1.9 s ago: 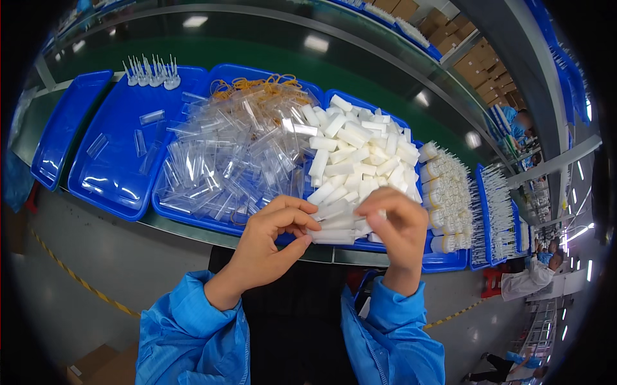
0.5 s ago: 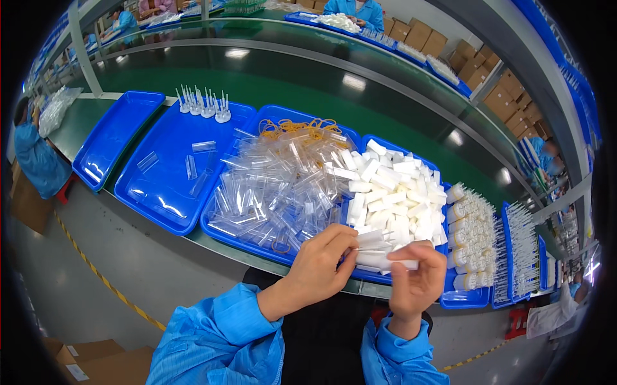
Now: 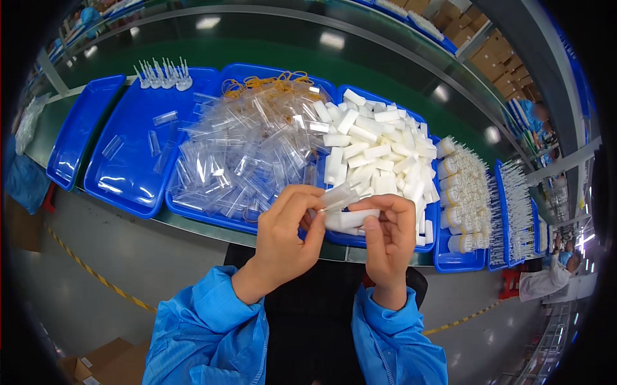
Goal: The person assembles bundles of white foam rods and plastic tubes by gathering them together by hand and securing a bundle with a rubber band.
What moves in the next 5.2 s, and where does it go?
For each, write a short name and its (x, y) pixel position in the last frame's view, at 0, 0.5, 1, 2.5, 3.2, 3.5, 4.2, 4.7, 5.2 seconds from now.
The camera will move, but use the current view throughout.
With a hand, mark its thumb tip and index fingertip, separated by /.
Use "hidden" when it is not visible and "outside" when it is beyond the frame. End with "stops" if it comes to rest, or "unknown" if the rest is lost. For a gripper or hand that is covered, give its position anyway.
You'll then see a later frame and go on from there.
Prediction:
white foam rod bundle on pronged holder: (336, 207) (341, 215) (339, 213) (357, 226) (362, 233) (265, 213) (280, 217) (309, 228) (315, 234)
white foam rod: (359, 218) (354, 216) (343, 214) hidden hidden hidden hidden hidden hidden
clear plastic tube: hidden hidden hidden hidden hidden (311, 185) (337, 199) (361, 257) (348, 259)
left hand: (321, 213)/(322, 206) (326, 223)/(325, 217) (319, 220)/(321, 214) (332, 249)/(328, 213) (337, 264)/(343, 226) (280, 236)/(255, 185) (288, 235)/(278, 195) (313, 246)/(313, 212) (320, 255)/(319, 232)
right hand: (366, 218)/(368, 200) (364, 212)/(378, 204) (357, 220)/(364, 206) (321, 242)/(334, 193) (317, 239)/(329, 221) (294, 188)/(310, 172) (331, 204)/(345, 190) (368, 259)/(364, 235) (352, 267)/(345, 236)

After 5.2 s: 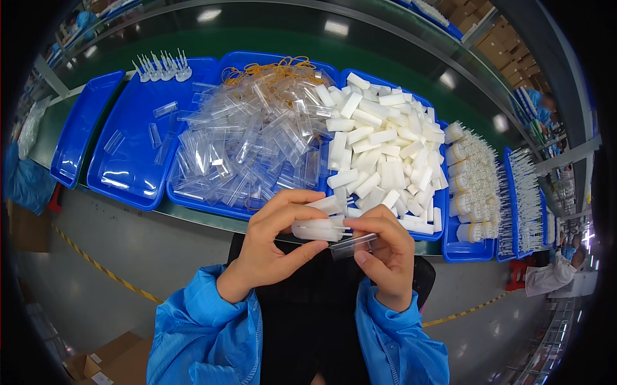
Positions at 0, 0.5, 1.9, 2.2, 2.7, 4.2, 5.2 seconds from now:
white foam rod bundle on pronged holder: (319, 220) (311, 220) (319, 211) (329, 201) (323, 204) (280, 205) (310, 216)
clear plastic tube: (353, 246) (358, 249) (361, 213) (354, 194) (330, 201) hidden hidden
clear plastic tube: hidden hidden hidden hidden hidden (329, 190) (355, 243)
left hand: (324, 242)/(323, 218) (318, 236)/(316, 212) (320, 236)/(327, 210) (319, 223)/(323, 194) (326, 228)/(306, 188) (279, 218)/(268, 201) (309, 230)/(303, 206)
right hand: (358, 255)/(349, 222) (369, 253)/(366, 232) (350, 222)/(375, 189) (312, 224)/(373, 171) (304, 226)/(336, 179) (337, 194)/(324, 170) (361, 248)/(351, 224)

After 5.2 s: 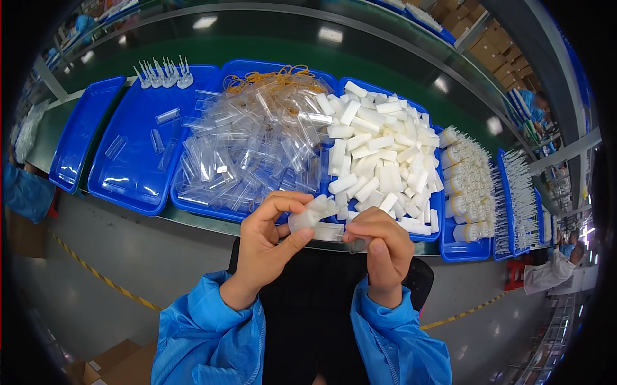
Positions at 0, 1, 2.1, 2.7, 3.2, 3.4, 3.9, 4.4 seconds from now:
white foam rod bundle on pronged holder: (314, 219) (306, 223) (321, 210) (288, 198) (274, 206) (284, 205) (304, 211) (303, 213)
clear plastic tube: (359, 244) (348, 228) (333, 197) hidden hidden hidden hidden hidden
clear plastic tube: hidden hidden hidden hidden (323, 137) (335, 189) (359, 233) (350, 232)
left hand: (313, 232)/(308, 210) (315, 237)/(315, 219) (327, 229)/(310, 196) (294, 219)/(270, 184) (275, 225)/(262, 194) (283, 226)/(270, 200) (311, 230)/(305, 206) (303, 228)/(301, 202)
right hand: (365, 248)/(354, 226) (344, 229)/(351, 217) (311, 231)/(349, 181) (318, 189)/(339, 149) (322, 152)/(327, 132) (327, 204)/(334, 180) (349, 242)/(360, 222) (345, 239)/(352, 221)

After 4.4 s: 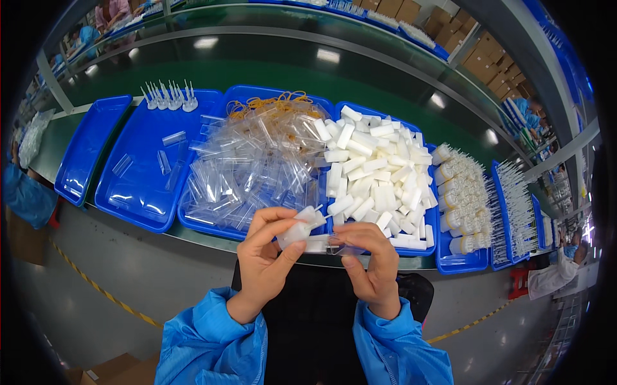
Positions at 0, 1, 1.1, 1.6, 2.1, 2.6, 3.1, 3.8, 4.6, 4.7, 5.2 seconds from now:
white foam rod bundle on pronged holder: (303, 231) (304, 237) (305, 238) (307, 234) (318, 225) (286, 220) (257, 219) (270, 220) (287, 218) (289, 219) (301, 231)
clear plastic tube: (347, 247) (348, 242) (348, 240) (346, 229) (328, 216) hidden hidden hidden hidden hidden hidden
clear plastic tube: hidden hidden hidden hidden hidden hidden (302, 174) (305, 179) (336, 240) (339, 245) (353, 231)
left hand: (303, 245)/(300, 221) (312, 252)/(315, 230) (314, 254)/(317, 233) (315, 257)/(319, 226) (322, 246)/(308, 215) (292, 240)/(269, 209) (248, 233)/(244, 226) (269, 238)/(260, 232) (291, 236)/(279, 215) (292, 238)/(282, 215) (307, 245)/(298, 224)
right hand: (342, 254)/(348, 237) (351, 246)/(359, 226) (350, 246)/(360, 226) (344, 232)/(359, 204) (308, 245)/(341, 201) (295, 242)/(314, 196) (295, 184)/(308, 167) (302, 182)/(310, 171) (333, 251)/(326, 226) (335, 257)/(325, 232) (365, 234)/(366, 216)

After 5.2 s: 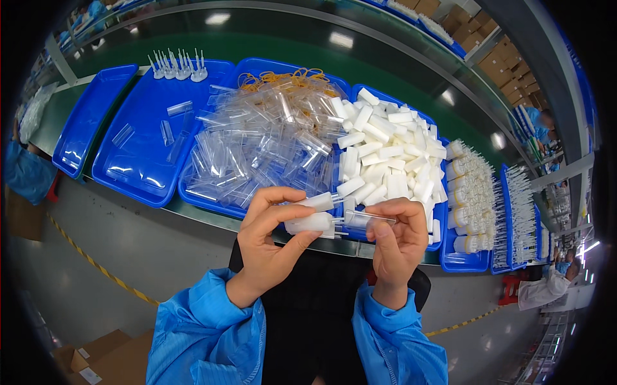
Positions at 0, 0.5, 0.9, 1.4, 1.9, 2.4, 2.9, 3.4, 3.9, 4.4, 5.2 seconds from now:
white foam rod bundle on pronged holder: (311, 216) (307, 212) (310, 218) (331, 205) (315, 207) (298, 197) (287, 195) (281, 204) (319, 210) (321, 220) (322, 218)
clear plastic tube: (367, 220) (353, 221) (351, 223) (353, 196) (322, 206) hidden hidden hidden hidden hidden hidden
clear plastic tube: (334, 119) (334, 119) (334, 119) (334, 119) (334, 119) (334, 119) (334, 119) (339, 125) (369, 213) (369, 220) (367, 225)
left hand: (316, 232)/(309, 208) (314, 228)/(313, 209) (317, 231)/(319, 214) (319, 227)/(322, 200) (318, 231)/(296, 194) (302, 224)/(277, 192) (290, 218)/(269, 190) (273, 220)/(264, 206) (318, 230)/(310, 211) (325, 233)/(320, 209) (327, 233)/(330, 213)
right hand: (379, 225)/(381, 206) (361, 226)/(364, 213) (354, 222)/(360, 209) (311, 228)/(365, 176) (308, 229)/(338, 184) (288, 234)/(327, 185) (321, 140)/(333, 111) (350, 149)/(355, 132) (374, 235)/(368, 209) (384, 230)/(387, 212) (379, 231)/(388, 214)

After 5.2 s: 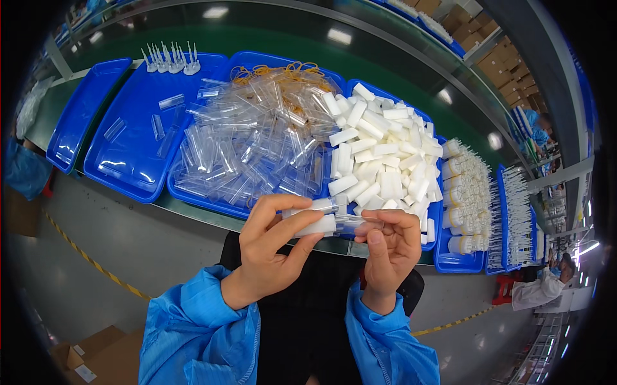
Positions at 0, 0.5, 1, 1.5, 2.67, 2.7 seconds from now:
white foam rod bundle on pronged holder: (311, 218) (311, 216) (313, 216) (339, 213) (290, 201) (290, 199)
clear plastic tube: (359, 224) (355, 221) (351, 220) (354, 202) hidden hidden
left hand: (317, 232)/(320, 213) (316, 232)/(320, 215) (318, 232)/(324, 216) (336, 231)/(329, 203) (290, 220)/(280, 191) (289, 219)/(280, 190)
right hand: (371, 232)/(380, 214) (368, 225)/(373, 207) (357, 223)/(365, 204) (316, 228)/(375, 187) (315, 75)/(321, 74) (317, 77)/(323, 76)

